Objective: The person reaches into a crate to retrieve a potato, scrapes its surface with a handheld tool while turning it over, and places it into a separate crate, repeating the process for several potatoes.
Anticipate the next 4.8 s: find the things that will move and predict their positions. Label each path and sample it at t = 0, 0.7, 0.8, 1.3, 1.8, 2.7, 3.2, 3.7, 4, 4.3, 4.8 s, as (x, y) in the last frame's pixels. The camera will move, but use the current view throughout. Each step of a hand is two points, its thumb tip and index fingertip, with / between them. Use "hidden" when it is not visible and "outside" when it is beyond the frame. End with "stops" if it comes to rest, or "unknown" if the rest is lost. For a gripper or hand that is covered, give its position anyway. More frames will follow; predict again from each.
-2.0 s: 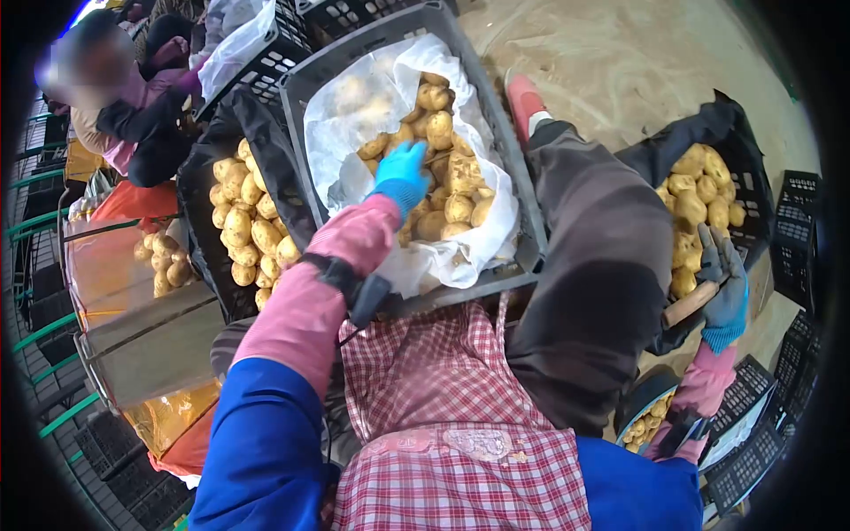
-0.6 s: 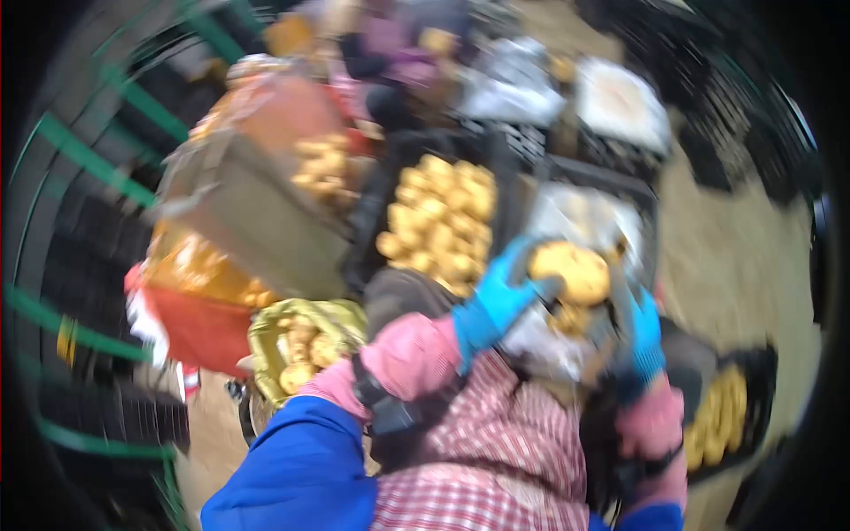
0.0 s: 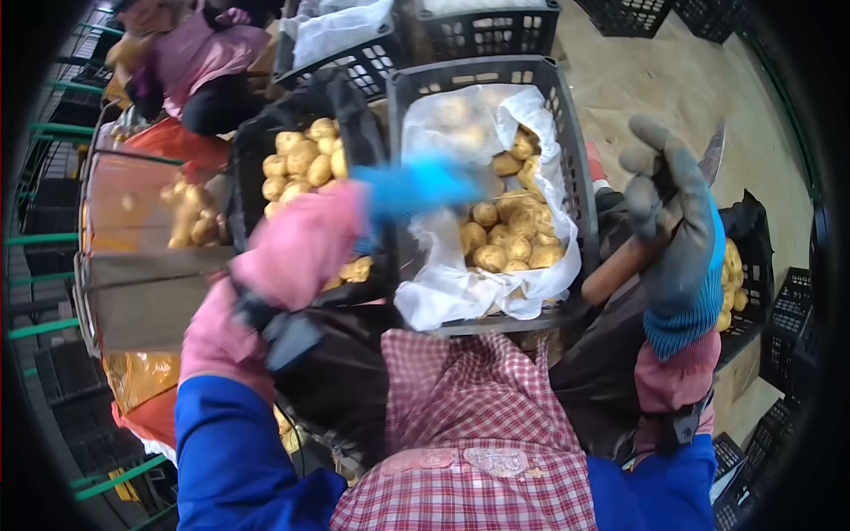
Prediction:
wooden-handled knife: (651, 242) (689, 201) (692, 210) (573, 300) (574, 305) (526, 261) (531, 344) (535, 306) (558, 298) (544, 302) (539, 326)
oval speckled potato: hidden hidden (460, 116) (501, 252) (477, 260) (428, 277) (439, 311) (451, 310) (456, 311) (442, 313) (436, 314)
white crate liner: (478, 206) (469, 190) (469, 190) (478, 185) stops
left hand: (474, 189)/(482, 170) (454, 118)/(472, 101) (447, 127)/(463, 105) (493, 320)/(476, 143) (437, 277)/(436, 251) (466, 296)/(412, 223) (470, 326)/(409, 248) (485, 342)/(423, 240) (481, 341)/(418, 252) (465, 327)/(416, 274) (465, 345)/(415, 243)
right hand: (679, 152)/(646, 126) (678, 158)/(635, 153) (680, 158)/(643, 154) (537, 288)/(523, 193) (495, 317)/(527, 206) (512, 253)/(505, 221) (488, 328)/(463, 243) (481, 299)/(475, 240) (524, 270)/(497, 229) (492, 320)/(472, 256) (469, 339)/(466, 256)

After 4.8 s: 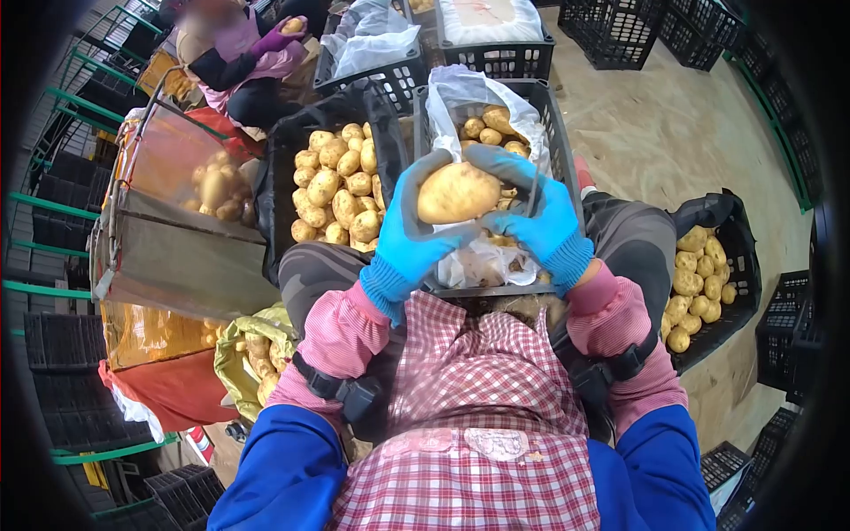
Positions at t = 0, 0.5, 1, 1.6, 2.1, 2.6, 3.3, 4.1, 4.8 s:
wooden-handled knife: (531, 206) (497, 220) (560, 199) (636, 155) (540, 222) (504, 254) (491, 258) (497, 272) (513, 284)
oval speckled potato: (458, 192) (444, 257) (323, 238) (316, 243) stops
muddy brown potato: hidden hidden hidden (470, 147) (480, 168) (467, 248) (463, 216) (471, 225) (475, 227)
crate lined with black fabric: (335, 183) (335, 183) (335, 183) (335, 183) (335, 183) (335, 183) (338, 202) (340, 205) (335, 190)
left hand: (477, 233)/(444, 159) (455, 285)/(432, 223) (318, 233)/(314, 237) (473, 172)/(477, 154) (493, 204)/(464, 129) (447, 248)/(449, 227) (283, 234)/(282, 235) (290, 236)/(284, 241) (307, 235)/(304, 233)
right hand: (481, 220)/(479, 152) (464, 229)/(460, 219) (563, 132)/(547, 134) (632, 125)/(622, 118) (510, 182)/(492, 162) (464, 253)/(463, 225) (468, 207)/(472, 203) (473, 219)/(481, 211) (480, 229)/(486, 212)

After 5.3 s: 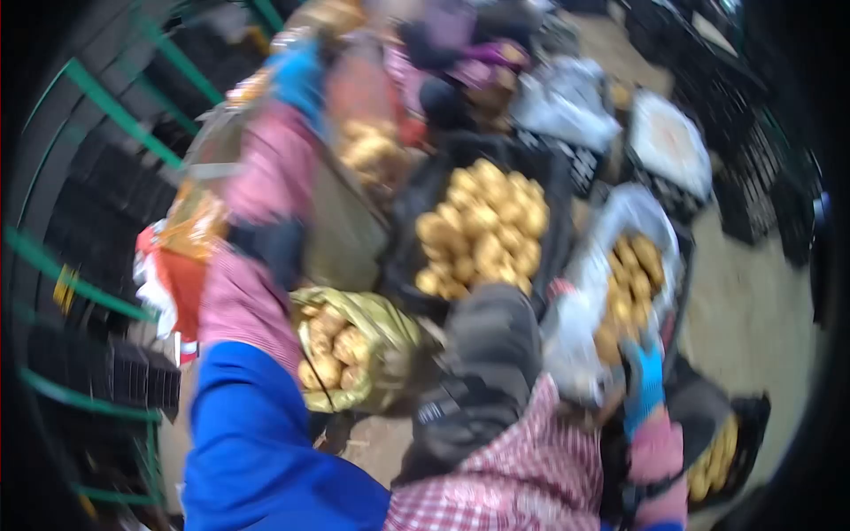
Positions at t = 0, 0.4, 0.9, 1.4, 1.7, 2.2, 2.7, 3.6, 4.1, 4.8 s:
wooden-handled knife: (615, 394) (682, 378) (697, 379) (662, 379) (661, 380) (656, 379) (660, 373) (646, 379) (657, 370) (650, 366)
muddy brown potato: (615, 341) (660, 347) (666, 344) (645, 349) (641, 350) (640, 344) (640, 345) (626, 335) (628, 337) (617, 347)
left hand: (330, 54)/(332, 44) (676, 355)/(675, 307) (659, 379)/(663, 300) (645, 370)/(645, 312) (643, 376)/(640, 317) (647, 353)/(642, 315) (636, 339)/(636, 320) (634, 366)/(620, 303) (623, 320)/(634, 325) (610, 319)/(627, 333)
right hand: (625, 341)/(628, 320) (656, 373)/(675, 325) (681, 361)/(704, 328) (648, 358)/(662, 325) (646, 363)/(663, 325) (644, 357)/(664, 320) (652, 352)/(663, 320) (639, 359)/(650, 328) (643, 350)/(660, 313) (631, 355)/(651, 312)

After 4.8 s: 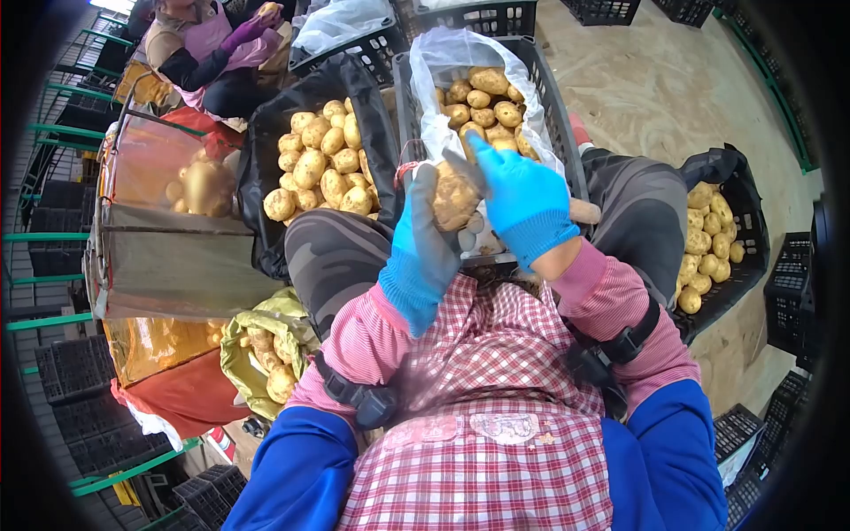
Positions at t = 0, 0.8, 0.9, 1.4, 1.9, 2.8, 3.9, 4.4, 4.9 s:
wooden-handled knife: (521, 189) (514, 188) (504, 209) (518, 198) (523, 202) (524, 178) (535, 194) (513, 225) (508, 224)
muddy brown potato: (452, 195) (445, 191) (437, 189) (448, 189) (450, 186) (451, 180) (436, 182) (453, 180) (449, 195)
left hand: (413, 174)/(457, 172) (443, 191)/(449, 166) (447, 194)/(445, 169) (432, 178)/(441, 155) (449, 180)/(431, 146) (482, 223)/(419, 149) (477, 209)/(428, 150) (484, 233)/(426, 118) (397, 181)/(416, 148)
right hand: (490, 190)/(471, 133) (488, 183)/(467, 131) (485, 197)/(460, 149) (494, 186)/(476, 140) (496, 187)/(479, 142) (480, 171)/(457, 151) (498, 183)/(486, 147) (485, 200)/(456, 147) (473, 242)/(453, 151)

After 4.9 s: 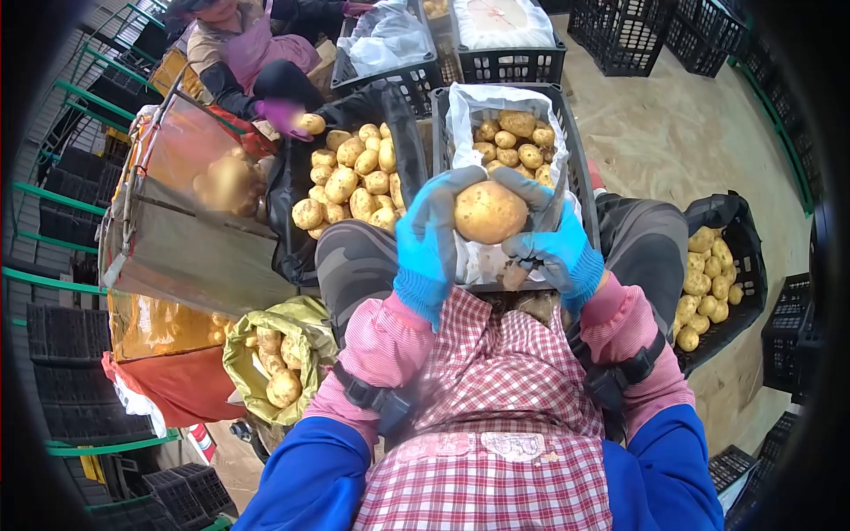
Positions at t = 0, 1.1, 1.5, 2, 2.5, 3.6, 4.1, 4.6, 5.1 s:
wooden-handled knife: (538, 239) (624, 157) (614, 191) (551, 260) (558, 228) (570, 233) (557, 251) (556, 247) (565, 237)
large long potato: hidden (524, 189) (524, 176) (514, 200) (511, 206) (516, 198) (503, 201) (503, 201) (511, 197)
left hand: (450, 193)/(464, 170) (500, 173)/(494, 164) (520, 174)/(501, 161) (366, 242)/(358, 238) (511, 207)/(491, 158) (477, 161)/(478, 151) (442, 156)/(461, 168) (463, 163)/(472, 162) (507, 215)/(480, 158)
right hand: (509, 251)/(495, 175) (612, 142)/(610, 151) (590, 153)/(579, 153) (532, 209)/(511, 198) (509, 252)/(521, 170) (523, 241)/(538, 172) (538, 229)/(523, 183) (527, 236)/(524, 174) (521, 241)/(531, 170)

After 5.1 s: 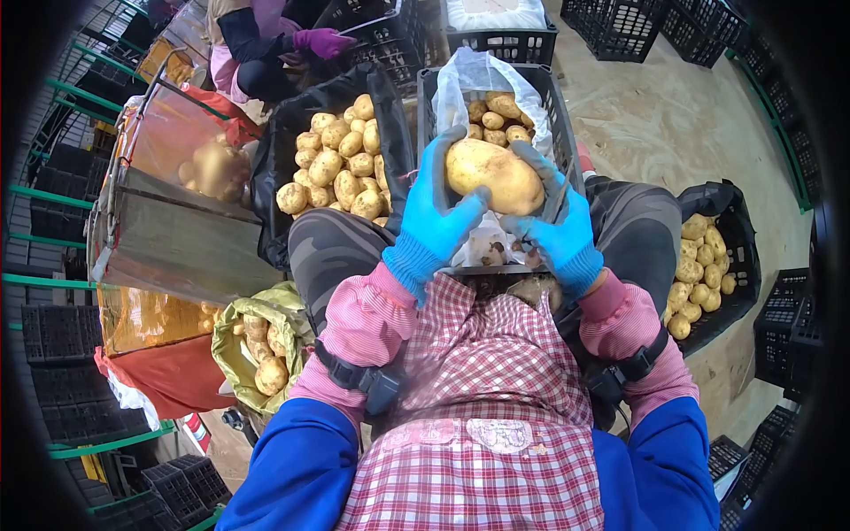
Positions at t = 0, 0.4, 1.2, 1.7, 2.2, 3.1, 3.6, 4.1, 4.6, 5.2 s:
wooden-handled knife: (551, 219) (563, 207) (559, 212) (594, 159) (614, 193) (570, 198) (666, 260) (711, 298) (698, 282) (561, 201)
large long potato: (494, 177) (486, 167) (305, 178) hidden hidden hidden hidden hidden hidden hidden
oblong yellow potato: hidden hidden hidden (510, 141) (518, 132) (504, 166) (523, 171) (734, 246) (691, 220) hidden
left hand: (489, 196)/(461, 136) (490, 207)/(437, 120) (306, 177)/(300, 154) (505, 151)/(505, 140) (519, 100)/(519, 113) (504, 189)/(474, 129) (508, 165)/(496, 125) (458, 207)/(456, 198) (514, 180)/(518, 160) (496, 180)/(487, 107)
right hand: (504, 223)/(516, 149) (513, 214)/(520, 138) (544, 166)/(537, 161) (582, 146)/(576, 154) (606, 142)/(579, 149) (514, 210)/(519, 136) (518, 207)/(538, 135) (733, 268)/(737, 249) (714, 253)/(707, 242) (540, 166)/(521, 131)

